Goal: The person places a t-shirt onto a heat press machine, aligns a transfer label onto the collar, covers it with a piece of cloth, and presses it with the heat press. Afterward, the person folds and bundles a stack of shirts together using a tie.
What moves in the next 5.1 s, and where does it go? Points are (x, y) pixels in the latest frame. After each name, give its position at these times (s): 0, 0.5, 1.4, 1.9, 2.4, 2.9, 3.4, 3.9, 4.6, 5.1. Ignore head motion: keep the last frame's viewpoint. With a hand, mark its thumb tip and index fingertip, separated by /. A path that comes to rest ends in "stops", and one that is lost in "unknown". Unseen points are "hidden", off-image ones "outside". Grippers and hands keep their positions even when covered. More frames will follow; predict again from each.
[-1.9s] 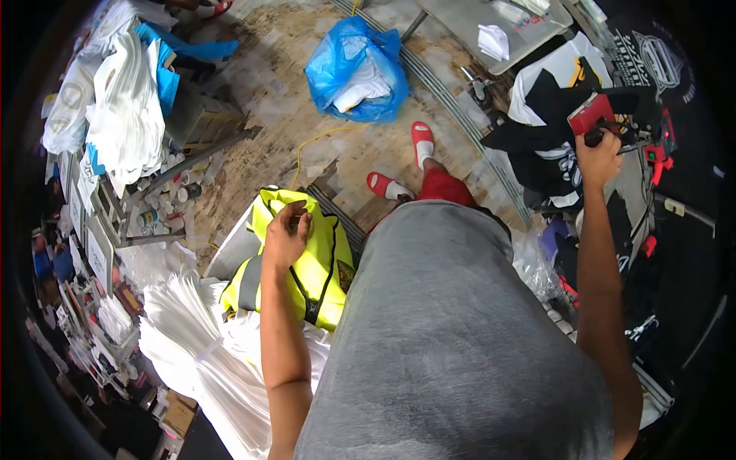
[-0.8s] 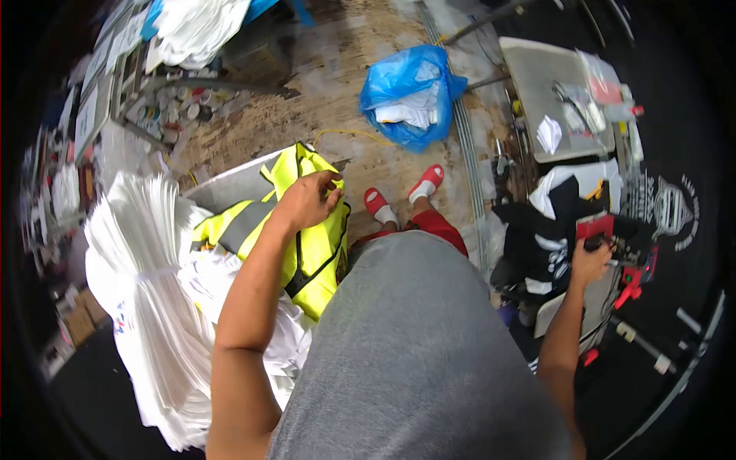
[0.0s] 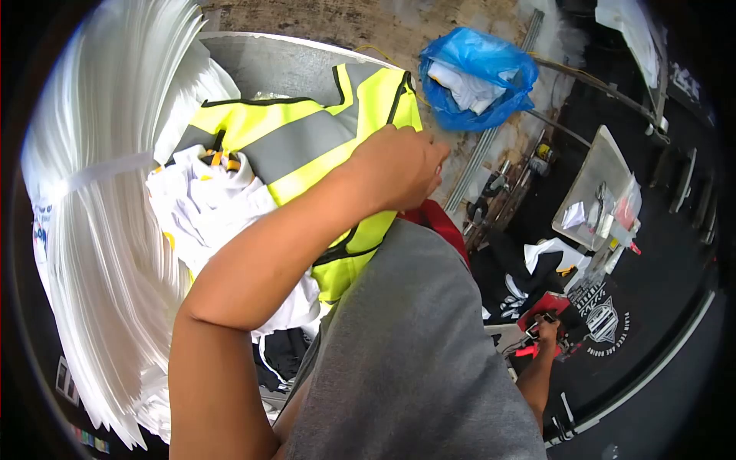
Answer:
cream fabric piece: hidden hidden hidden (482, 99) (477, 107) (507, 109) (544, 143) (523, 104) (258, 329) hidden
folded cream fabric piece: hidden hidden hidden hidden hidden (469, 144) (529, 140) (546, 109) (330, 221) (364, 111)
left hand: (435, 178)/(435, 152) (438, 178)/(441, 151) (428, 121)/(432, 99) (310, 100)/(299, 107) (313, 116)/(306, 122) (527, 117)/(507, 106) (587, 161)/(563, 146) (542, 98)/(519, 69) (211, 390)/(177, 356) unknown
right hand: (538, 313)/(551, 312) (535, 315)/(550, 315) (547, 237)/(545, 240) (475, 105)/(475, 109) (474, 108)/(473, 111) (538, 171)/(517, 153) (591, 196)/(587, 158) (625, 182)/(631, 148) (371, 227)/(364, 134) (415, 190)/(345, 163)

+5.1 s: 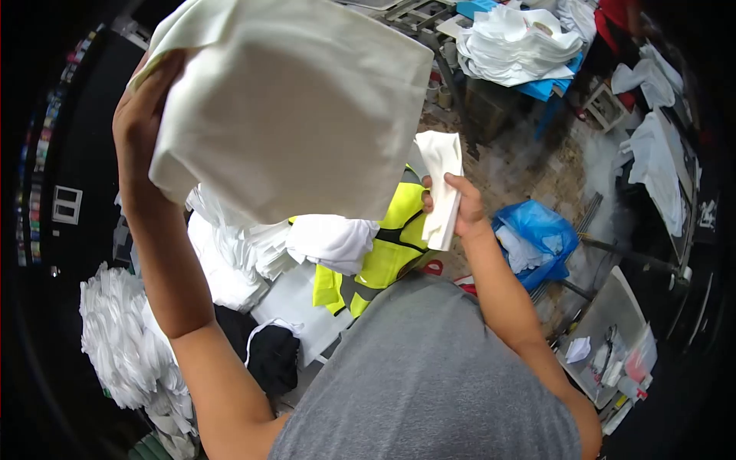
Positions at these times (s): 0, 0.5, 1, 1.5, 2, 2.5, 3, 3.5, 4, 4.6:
cream fabric piece: (287, 115) (246, 123) (277, 163) (320, 135) (398, 145) (358, 145) (419, 94) (254, 122) hidden hidden
folded cream fabric piece: (440, 187) (450, 190) (461, 164) (457, 163) (484, 158) (464, 154) (447, 50) (282, 112) hidden hidden
left hand: (171, 56)/(187, 35) (191, 73)/(203, 53) (211, 114)/(228, 101) (314, 100)/(325, 86) (357, 88)/(365, 75) (352, 86)/(360, 74) (402, 51)/(393, 24) (184, 112)/(184, 93) (453, 169)/(460, 167) (568, 314)/(569, 317)
right hand: (448, 173)/(427, 166) (471, 183)/(432, 144) (483, 155)/(445, 124) (486, 151)/(440, 116) (502, 141)/(461, 113) (516, 148)/(473, 115) (471, 105)/(452, 64) (568, 199)/(567, 185) (547, 406)/(557, 409) (521, 441)/(541, 443)

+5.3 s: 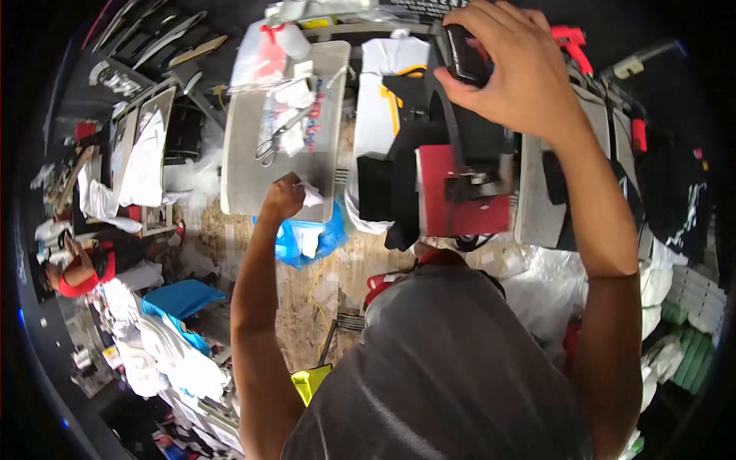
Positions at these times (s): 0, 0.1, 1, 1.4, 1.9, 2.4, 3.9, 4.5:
red and black swing-arm heat press: (465, 155) (503, 151) (511, 92) (511, 92) (511, 92) (511, 92) (511, 92) (517, 90)
small white cloth: (309, 194) (308, 189) (438, 149) (433, 151) (433, 167) (440, 152) (310, 192) (310, 192)
left hand: (299, 185)/(298, 177) (302, 183)/(302, 174) (336, 233)/(334, 224) (313, 263)/(312, 257) (310, 265)/(311, 261) (320, 269)/(323, 265) (299, 235)/(295, 229) (305, 258)/(306, 255)
right hand: (465, 61)/(467, 20) (500, 72)/(500, 39) (431, 170)/(427, 163) (426, 170)/(423, 166) (425, 179)/(425, 175) (432, 169)/(429, 162) (439, 169)/(443, 164) (530, 2)/outside

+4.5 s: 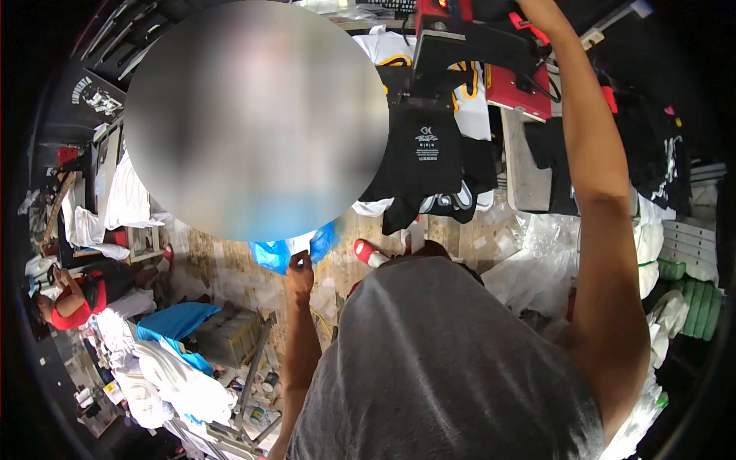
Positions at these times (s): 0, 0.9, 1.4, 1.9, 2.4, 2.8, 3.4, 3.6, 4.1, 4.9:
red and black swing-arm heat press: (492, 63) (434, 127) (432, 120) (429, 120) (431, 120) (429, 121) (428, 119) (431, 124) (434, 126) (435, 132)
left hand: (306, 251)/(305, 250) (309, 250)/(312, 250) (319, 282)/(321, 286) (320, 280)/(322, 282) (322, 277)/(321, 280) (316, 287)/(318, 290) (327, 299)/(328, 300) (321, 298)/(324, 302) (325, 295)/(324, 290) (281, 352)/(289, 340)
right hand: outside (418, 208)/(415, 176) (415, 211)/(412, 178) (416, 209)/(410, 177) (416, 209)/(412, 177) (415, 209)/(411, 176) (409, 207)/(408, 178) (414, 206)/(415, 179) stops

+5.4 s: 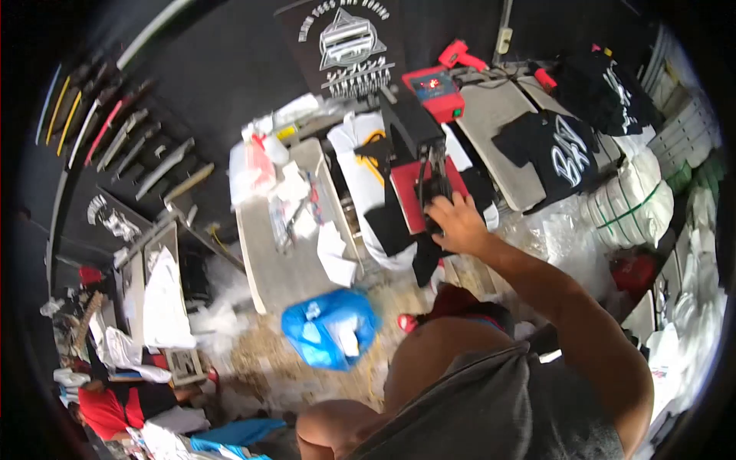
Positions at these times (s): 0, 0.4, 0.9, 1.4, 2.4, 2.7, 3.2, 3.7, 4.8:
red and black swing-arm heat press: (422, 169) (421, 168) (421, 167) (421, 167) (426, 168) (423, 166) (424, 169) (425, 164) (429, 102)
black BAD t-shirt: (405, 236) (405, 236) (405, 236) (405, 236) (405, 236) (405, 236) (405, 236) (405, 236) (428, 204)
left hand: (356, 379)/(363, 367) (391, 366)/(399, 355) (445, 371)/(456, 361) (469, 382)/(483, 374) outside (452, 459)/(478, 453) (393, 349)/(391, 349) (363, 336)/(363, 337) (389, 178)/(396, 177)
right hand: (437, 232)/(427, 208) (439, 233)/(429, 209) (439, 233)/(430, 210) (440, 232)/(433, 212) (435, 231)/(423, 208) (436, 234)/(424, 209) (441, 239)/(429, 212) (389, 71)/(401, 61) (441, 166)/(426, 164)

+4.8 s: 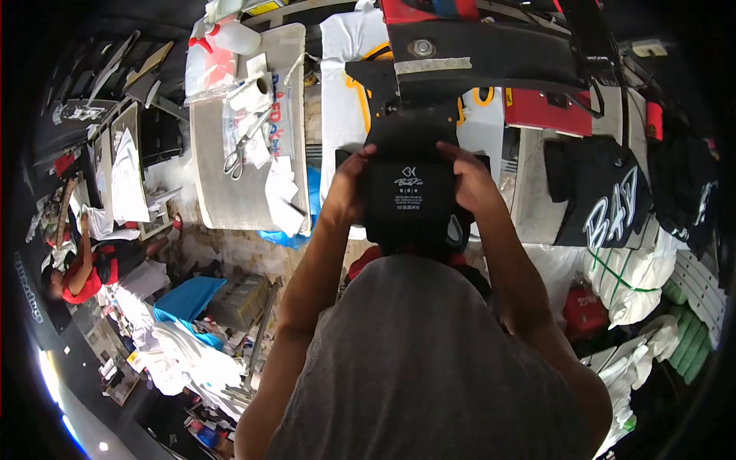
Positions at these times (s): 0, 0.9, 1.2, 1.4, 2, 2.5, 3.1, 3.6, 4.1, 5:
black BAD t-shirt: (409, 195) (409, 296) (444, 339) (414, 343) (445, 411) outside (568, 308) (597, 204) (588, 192) (637, 262)
left hand: (367, 154)/(381, 149) (369, 340)/(372, 337) (387, 381)/(388, 373) (356, 407)/(354, 400) outside unknown
right hand: (452, 166)/(436, 144) (439, 335)/(442, 332) (476, 397)/(480, 395) (480, 414)/(493, 410) outside unknown

